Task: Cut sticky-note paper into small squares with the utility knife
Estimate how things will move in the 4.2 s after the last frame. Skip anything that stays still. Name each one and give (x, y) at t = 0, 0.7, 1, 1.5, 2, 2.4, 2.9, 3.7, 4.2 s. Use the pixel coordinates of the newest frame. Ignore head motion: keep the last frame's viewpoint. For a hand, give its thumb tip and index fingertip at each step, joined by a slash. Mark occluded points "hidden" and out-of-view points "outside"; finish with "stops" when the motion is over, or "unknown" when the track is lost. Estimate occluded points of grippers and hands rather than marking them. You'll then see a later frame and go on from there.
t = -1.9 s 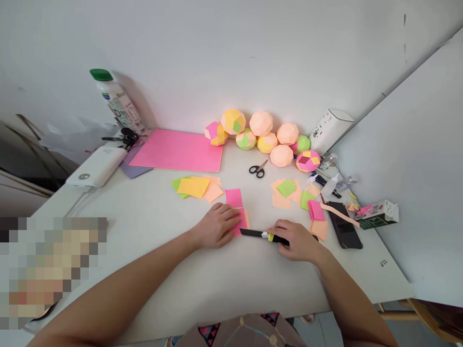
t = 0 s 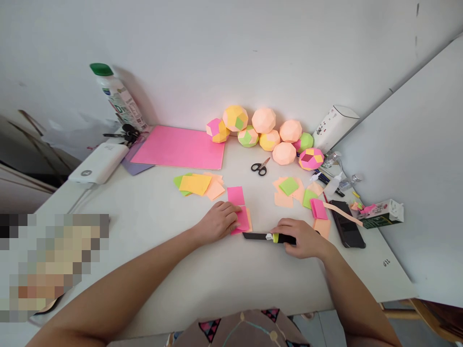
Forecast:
left hand: (238, 222)/(234, 225) (237, 219)/(234, 223) (238, 220)/(234, 224) (238, 224)/(243, 223) stops
right hand: (289, 243)/(269, 235) (287, 244)/(267, 236) (285, 244)/(266, 236) (286, 247)/(268, 235) (283, 252)/(266, 238) stops

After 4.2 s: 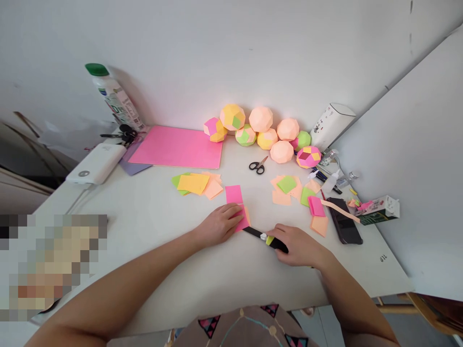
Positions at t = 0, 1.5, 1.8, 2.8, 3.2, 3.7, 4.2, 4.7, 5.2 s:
black and green utility knife: (265, 237) (264, 236) (264, 235) (264, 232) (264, 231) (262, 229) (259, 224) (259, 222) (260, 220)
left hand: (237, 223)/(244, 222) (239, 225)/(243, 221) (238, 225)/(240, 226) (236, 225)/(233, 229) (236, 224)/(232, 230) stops
right hand: (280, 250)/(264, 238) (278, 248)/(262, 235) (278, 246)/(262, 234) (278, 243)/(264, 230) (276, 241)/(263, 227) (274, 239)/(261, 225) (270, 235)/(259, 221) stops

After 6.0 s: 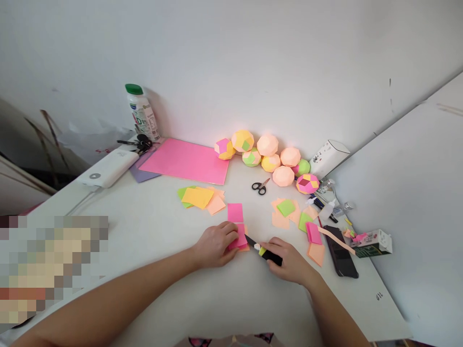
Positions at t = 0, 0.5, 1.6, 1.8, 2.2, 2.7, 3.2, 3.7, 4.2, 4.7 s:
black and green utility knife: (260, 249) (259, 252) (270, 259) (271, 257) (272, 255) (274, 250) (273, 252) (267, 260) stops
folded peach sticky-note paper: (247, 245) (247, 245) (253, 238) (254, 239) (256, 243) (257, 245) (257, 241) stops
small pink paper square: (236, 237) (232, 213) (237, 211) stops
left hand: (235, 247)/(233, 245) (224, 220)/(235, 217) (235, 244)/(243, 241) (235, 246)/(242, 242) (234, 247)/(241, 244) (234, 256)/(246, 242) (232, 250)/(244, 236) (231, 242)/(237, 239) (231, 241)/(241, 245) (236, 247)/(242, 236)
right hand: (272, 260)/(257, 246) (273, 265)/(258, 250) (288, 269)/(268, 258) (289, 268)/(269, 256) (289, 266)/(269, 255) (290, 262)/(272, 250) (289, 264)/(271, 252) (285, 271)/(266, 258) stops

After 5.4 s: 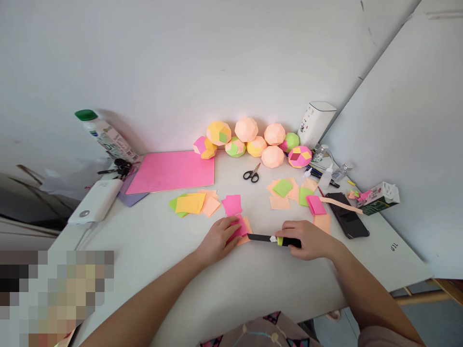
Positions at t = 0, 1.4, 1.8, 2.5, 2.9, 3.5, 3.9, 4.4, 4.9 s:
folded peach sticky-note paper: (247, 229) (247, 229) (247, 229) (247, 229) (247, 229) (247, 229) (252, 243) stops
left hand: (238, 235)/(243, 228) (238, 233)/(240, 226) (235, 228)/(237, 233) (235, 229)/(235, 235) (237, 233)/(236, 236) (243, 245)/(245, 229) (250, 267)/(256, 233) (250, 279)/(256, 234) unknown
right hand: (294, 244)/(273, 239) (290, 242)/(270, 235) (291, 243)/(271, 236) (290, 244)/(271, 237) (289, 244)/(271, 236) (289, 247)/(272, 238) (291, 254)/(274, 246) (292, 255)/(275, 246) (287, 251)/(272, 240)

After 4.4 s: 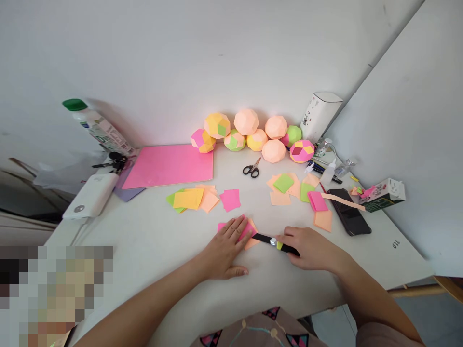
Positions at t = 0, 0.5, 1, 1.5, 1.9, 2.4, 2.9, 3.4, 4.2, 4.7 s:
black and green utility knife: (275, 242) (270, 238) (269, 235) (266, 231) (262, 229) (264, 226) (266, 233) (269, 227) (279, 241) (277, 241)
small pink paper square: hidden hidden hidden hidden hidden hidden (242, 227) (215, 219) (240, 199) (240, 199)
right hand: (292, 252)/(275, 243) (287, 248)/(271, 236) (283, 245)/(269, 232) (278, 240)/(266, 227) (276, 239)/(265, 225) (275, 238)/(264, 223) (283, 240)/(266, 231) (284, 236)/(269, 226) (302, 244)/(279, 243) (299, 245)/(276, 242)

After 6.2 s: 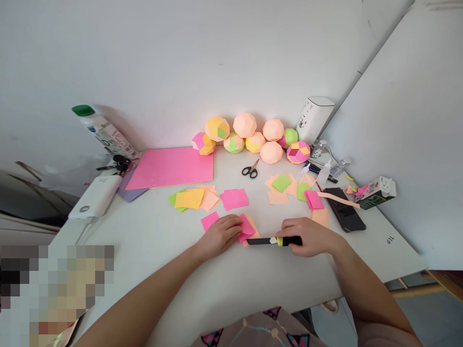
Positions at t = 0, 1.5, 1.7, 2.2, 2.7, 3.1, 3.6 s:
black and green utility knife: (274, 240) (272, 239) (271, 239) (272, 238) (268, 234) (268, 232) (264, 228)
left hand: (241, 234)/(244, 234) (249, 265)/(254, 228) (249, 269)/(255, 228) (248, 269)/(254, 228) unknown
right hand: (295, 244)/(274, 241) (289, 247)/(272, 240) (289, 247)/(273, 241) (287, 244)/(271, 237) (284, 242)/(269, 233) (280, 239)/(267, 229) (276, 236)/(264, 225)

